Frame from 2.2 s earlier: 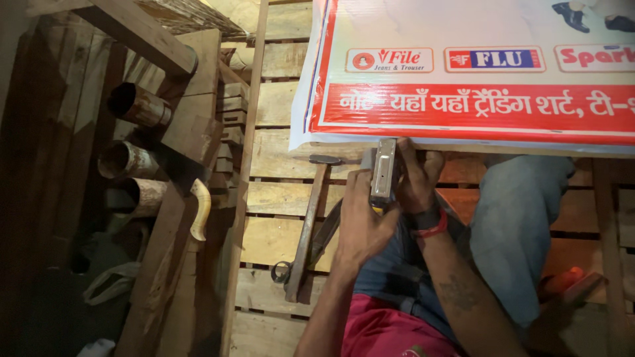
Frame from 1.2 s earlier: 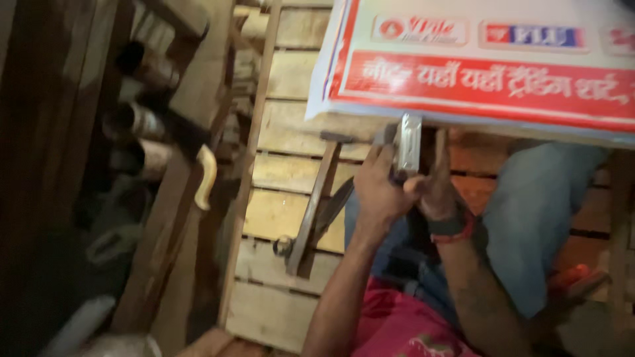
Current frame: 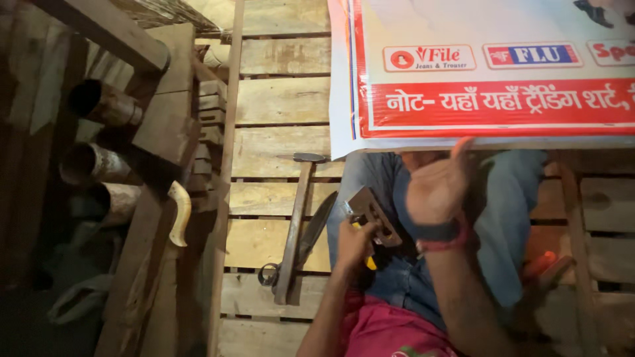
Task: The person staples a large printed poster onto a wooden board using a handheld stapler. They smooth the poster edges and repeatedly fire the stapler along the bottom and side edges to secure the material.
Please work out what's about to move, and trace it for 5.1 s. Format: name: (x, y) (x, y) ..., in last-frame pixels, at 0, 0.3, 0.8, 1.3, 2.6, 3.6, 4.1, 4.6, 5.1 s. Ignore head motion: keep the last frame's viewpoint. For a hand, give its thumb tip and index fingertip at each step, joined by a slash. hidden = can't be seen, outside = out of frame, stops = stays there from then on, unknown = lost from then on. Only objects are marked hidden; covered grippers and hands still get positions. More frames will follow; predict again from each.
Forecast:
wooden board covered with printed poster: (491, 67) (467, 70) (471, 73) (464, 76) (458, 81) (474, 77) (551, 46) (566, 12) (580, 20)
metal staple gun: (373, 220) (358, 236) (355, 220) (352, 231) (356, 175) (361, 203) (360, 226) stops
left hand: (379, 223)/(377, 218) (369, 214)/(372, 210) (369, 238)/(373, 234) (362, 256)/(363, 230) (346, 223)/(337, 171) (361, 246)/(349, 199) (332, 198)/(331, 187) (337, 35)/(366, 41) outside
right hand: (460, 144)/(451, 119) (372, 136)/(357, 130) (366, 144)/(359, 137) (370, 144)/(375, 132) (371, 144)/(372, 139) (438, 142)/(426, 122) (585, 226)/(546, 202) outside outside

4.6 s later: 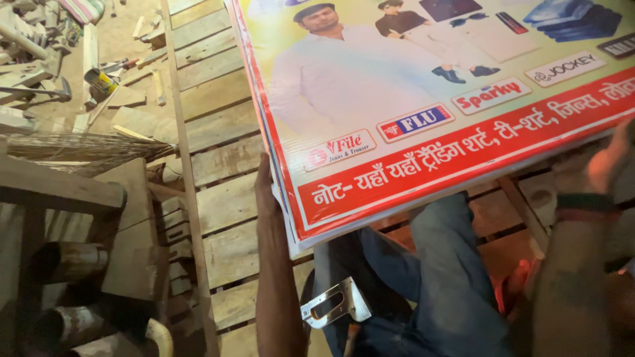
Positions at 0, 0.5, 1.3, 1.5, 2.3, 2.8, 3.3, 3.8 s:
wooden board covered with printed poster: (422, 84) (434, 88) (427, 68) (411, 58) outside outside outside outside
left hand: (259, 147)/(287, 142) (255, 108)/(282, 108) (235, 148)/(251, 142) (228, 156)/(241, 148) (295, 111)/(283, 114) (444, 48)/(438, 57) outside (522, 41)/(501, 37)
right hand: outside/(601, 78) outside outside/(625, 74) (618, 120)/(604, 97) outside outside outside outside

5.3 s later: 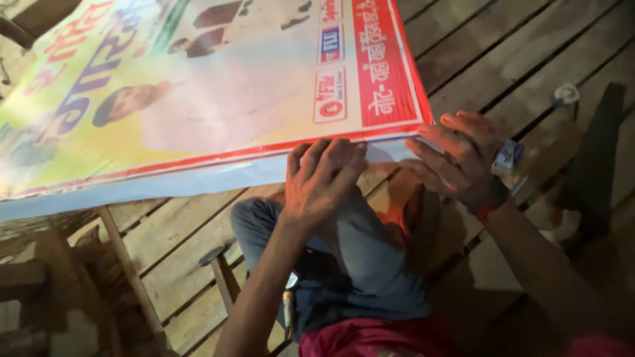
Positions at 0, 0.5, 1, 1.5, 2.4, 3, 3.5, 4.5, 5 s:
wooden board covered with printed poster: (203, 69) (199, 48) (197, 39) (217, 25) (244, 18) (198, 46) (197, 52) (203, 57) (203, 60)
left hand: (357, 170)/(361, 148) (348, 162)/(356, 140) (378, 157)/(383, 132) (396, 149)/(411, 123) (404, 153)/(416, 126) (336, 159)/(343, 139) (306, 162)/(312, 148) (305, 168)/(309, 151) (305, 170)/(310, 159)
right hand: (402, 164)/(408, 143) (385, 158)/(389, 134) (404, 144)/(397, 130) (426, 149)/(451, 111) (429, 149)/(443, 124) (406, 138)/(410, 129) (397, 146)/(385, 139) (411, 160)/(404, 146) (397, 154)/(391, 151)

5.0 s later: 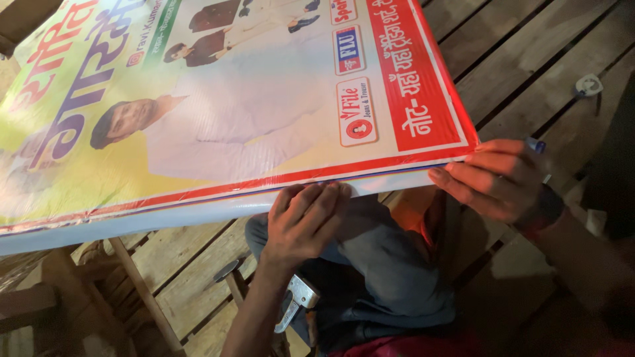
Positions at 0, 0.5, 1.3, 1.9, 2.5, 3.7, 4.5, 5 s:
wooden board covered with printed poster: (218, 84) (223, 83) (256, 60) (265, 63) (266, 67) (270, 65) (284, 57) (277, 58)
left hand: (338, 201)/(345, 190) (380, 196)/(388, 184) (385, 199)/(398, 179) (422, 188)/(427, 165) (443, 174)/(458, 152) (440, 184)/(455, 167) (457, 161)/(462, 138) (465, 161)/(461, 145)
right hand: (439, 177)/(435, 176) (437, 174)/(437, 177) (463, 164)/(479, 152) (466, 161)/(474, 157) (472, 156)/(481, 156) (471, 163)/(485, 159) (477, 169)/(481, 159) (460, 201)/(470, 170)

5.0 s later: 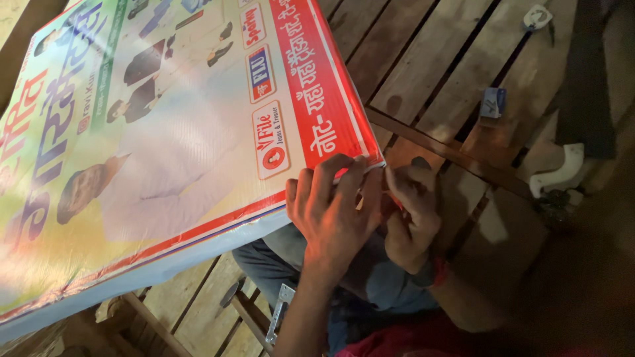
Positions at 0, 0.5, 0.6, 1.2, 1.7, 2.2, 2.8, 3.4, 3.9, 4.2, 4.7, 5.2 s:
wooden board covered with printed poster: (159, 124) (156, 125) (155, 129) (179, 161) (172, 184) (186, 166) (197, 166) (203, 167) (209, 175) (215, 179) (242, 183) (234, 182)
metal staple gun: (281, 313) (281, 313) (281, 313) (281, 313) (284, 316) (278, 331) (412, 251) (422, 226) (413, 221) (391, 222) (382, 221) (370, 217)
left hand: (373, 170)/(361, 158) (373, 168)/(363, 160) (372, 168)/(362, 159) (259, 289)/(254, 289) (318, 304)/(278, 307) (289, 319)/(280, 317) (339, 265)/(326, 209) (350, 274)/(327, 210) (342, 267)/(325, 209) (339, 265)/(321, 214) (340, 262)/(331, 221) (333, 231)/(331, 207)
right hand: (392, 202)/(389, 174) (392, 171)/(379, 122) (386, 168)/(373, 127) (373, 163)/(385, 128) (370, 165)/(383, 129) (364, 170)/(379, 144) (351, 175)/(372, 151) (341, 179)/(366, 155) (341, 181)/(362, 151) (357, 178)/(354, 150) (382, 258)/(363, 156) (363, 245)/(361, 158)

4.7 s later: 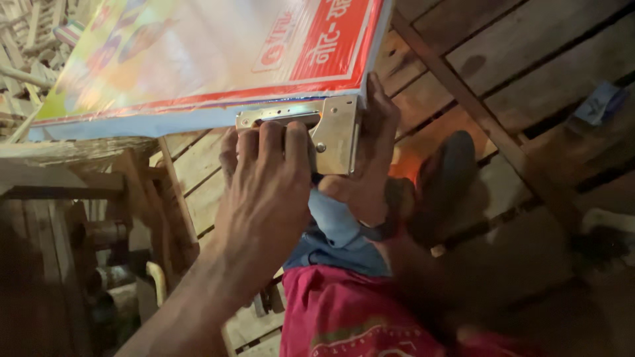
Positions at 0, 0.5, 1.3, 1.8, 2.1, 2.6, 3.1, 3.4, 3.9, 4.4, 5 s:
wooden board covered with printed poster: (218, 52) (214, 49) (186, 62) (197, 70) (228, 77) (234, 15) outside outside outside outside (211, 23)
metal staple gun: (310, 133) (314, 132) (315, 159) (266, 193) (274, 225) (291, 239) stops
hammer with wooden handle: (261, 302) (261, 302) (261, 302) (261, 302) (261, 302) (236, 211) (240, 188) (247, 146) (274, 99) (272, 91) (195, 189)
left hand: (293, 180)/(299, 135) (304, 151)/(309, 123) (301, 218)/(302, 143) (259, 242)/(251, 185) (288, 251)/(274, 219) (252, 217)/(243, 218) (246, 199)/(237, 185) (287, 193)/(307, 179) (324, 161)/(361, 160) (320, 158)/(361, 147) (250, 222)/(230, 193)
right hand: (329, 192)/(373, 88) (320, 174)/(372, 91) (370, 167)/(369, 88) (368, 121)/(385, 74) (416, 106)/(444, 63) (451, 106)/(469, 77) (364, 116)/(385, 83) (357, 123)/(368, 95) (361, 123)/(365, 101) (366, 127)/(365, 109) (399, 105)/(396, 89)

